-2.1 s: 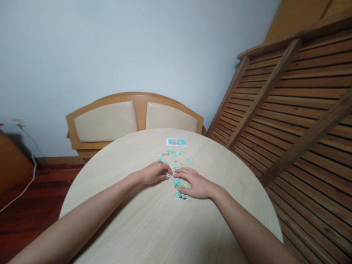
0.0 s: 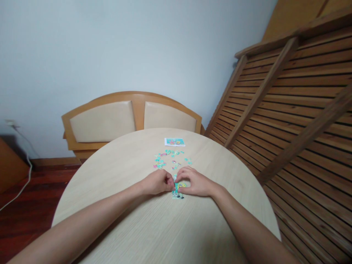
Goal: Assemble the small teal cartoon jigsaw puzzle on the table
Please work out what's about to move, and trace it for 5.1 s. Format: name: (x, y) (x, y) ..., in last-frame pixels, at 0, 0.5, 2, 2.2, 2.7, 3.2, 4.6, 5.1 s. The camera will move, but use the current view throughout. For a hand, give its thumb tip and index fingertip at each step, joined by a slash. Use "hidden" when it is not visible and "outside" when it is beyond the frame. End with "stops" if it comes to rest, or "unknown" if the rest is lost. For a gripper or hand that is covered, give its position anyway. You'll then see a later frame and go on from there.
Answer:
left hand: (176, 189)/(172, 191) (174, 189)/(172, 190) (165, 167)/(167, 162) (165, 167)/(165, 158) (165, 167)/(165, 160) (165, 167)/(164, 160) (161, 165)/(159, 156) (157, 163)/(157, 153)
right hand: (178, 192)/(176, 185) (178, 191)/(176, 184) (175, 158)/(176, 151) (172, 160)/(174, 153) (175, 163)/(174, 157) (174, 155)/(175, 152) (174, 157)/(174, 156) (177, 157)/(177, 158)

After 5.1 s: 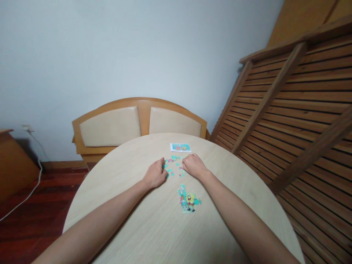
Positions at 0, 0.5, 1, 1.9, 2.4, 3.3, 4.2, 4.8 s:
small teal puzzle piece: hidden (172, 170) (182, 179) (181, 183) (180, 186) stops
left hand: (164, 171)/(164, 159) (170, 172)/(173, 167) (185, 177)/(182, 178) (182, 183)/(179, 181) (178, 186)/(177, 186) (175, 185)/(177, 187) (178, 186)/(180, 189) (178, 184)/(177, 188)
right hand: (184, 164)/(184, 165) (188, 174)/(188, 175) (185, 181)/(184, 180) (183, 184)/(181, 182) (185, 195)/(182, 189) (185, 195)/(184, 191) stops

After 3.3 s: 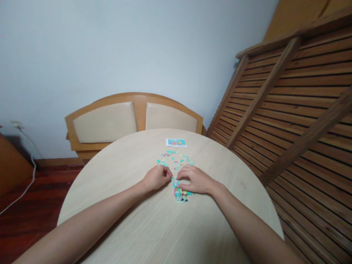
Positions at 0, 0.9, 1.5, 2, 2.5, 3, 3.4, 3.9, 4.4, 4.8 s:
left hand: (169, 177)/(171, 179) (172, 178)/(174, 181) (172, 176)/(172, 180) (172, 177)/(173, 177) (168, 177)/(168, 181) (168, 178)/(167, 182) (168, 178)/(167, 181) (172, 171)/(172, 175) (175, 170)/(173, 169) (176, 171)/(172, 166)
right hand: (178, 186)/(178, 183) (178, 186)/(178, 183) (178, 187)/(178, 183) (176, 176)/(176, 177) (176, 182)/(175, 181) (177, 182)/(176, 181) (177, 183)/(176, 181) (176, 176)/(172, 171) (176, 175)/(172, 169) (175, 174)/(173, 173)

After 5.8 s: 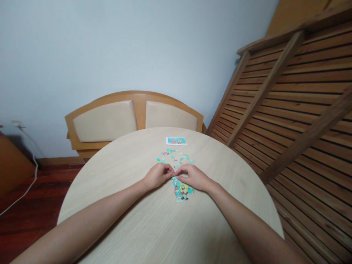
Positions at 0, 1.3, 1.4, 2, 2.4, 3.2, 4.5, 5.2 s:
left hand: (176, 174)/(174, 177) (171, 175)/(170, 176) (172, 177)/(171, 176) (171, 178)/(170, 178) (170, 178)/(169, 178) (171, 177)/(172, 179) (175, 185)/(176, 176) (172, 180)/(175, 179)
right hand: (178, 178)/(175, 176) (178, 178)/(175, 177) (178, 177)/(175, 176) (178, 178)/(176, 177) (178, 178)/(176, 177) (178, 178)/(176, 177) (185, 174)/(177, 174) (178, 177)/(178, 177)

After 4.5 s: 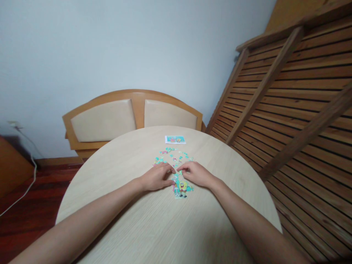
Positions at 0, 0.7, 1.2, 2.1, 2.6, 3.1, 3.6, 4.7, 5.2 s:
left hand: (174, 184)/(175, 174) (171, 178)/(175, 177) (176, 174)/(173, 178) (170, 171)/(170, 172) (167, 174)/(167, 177) (167, 176)/(166, 178) (167, 175)/(166, 176) (165, 171)/(166, 173) (168, 170)/(170, 167)
right hand: (184, 173)/(177, 173) (177, 176)/(178, 176) (174, 173)/(174, 170) (175, 176)/(175, 175) (176, 181)/(176, 176) (176, 181)/(177, 176) (176, 182)/(176, 176) (176, 181)/(177, 176) (182, 157)/(180, 156)

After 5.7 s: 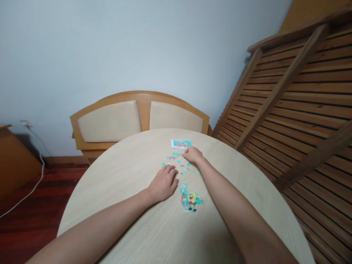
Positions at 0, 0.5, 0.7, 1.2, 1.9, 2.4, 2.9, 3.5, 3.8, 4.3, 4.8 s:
small pale teal puzzle piece: (185, 153) (184, 153) (185, 154) (184, 177) (184, 184) stops
left hand: (177, 180)/(179, 174) (177, 180)/(178, 175) (177, 180)/(179, 175) (182, 186)/(180, 176) (184, 194)/(181, 176) unknown
right hand: (183, 155)/(185, 154) (183, 156)/(183, 155) (184, 156)/(184, 154) (185, 179)/(182, 177) (185, 184)/(181, 183) (185, 184)/(182, 184) (184, 185)/(182, 186) stops

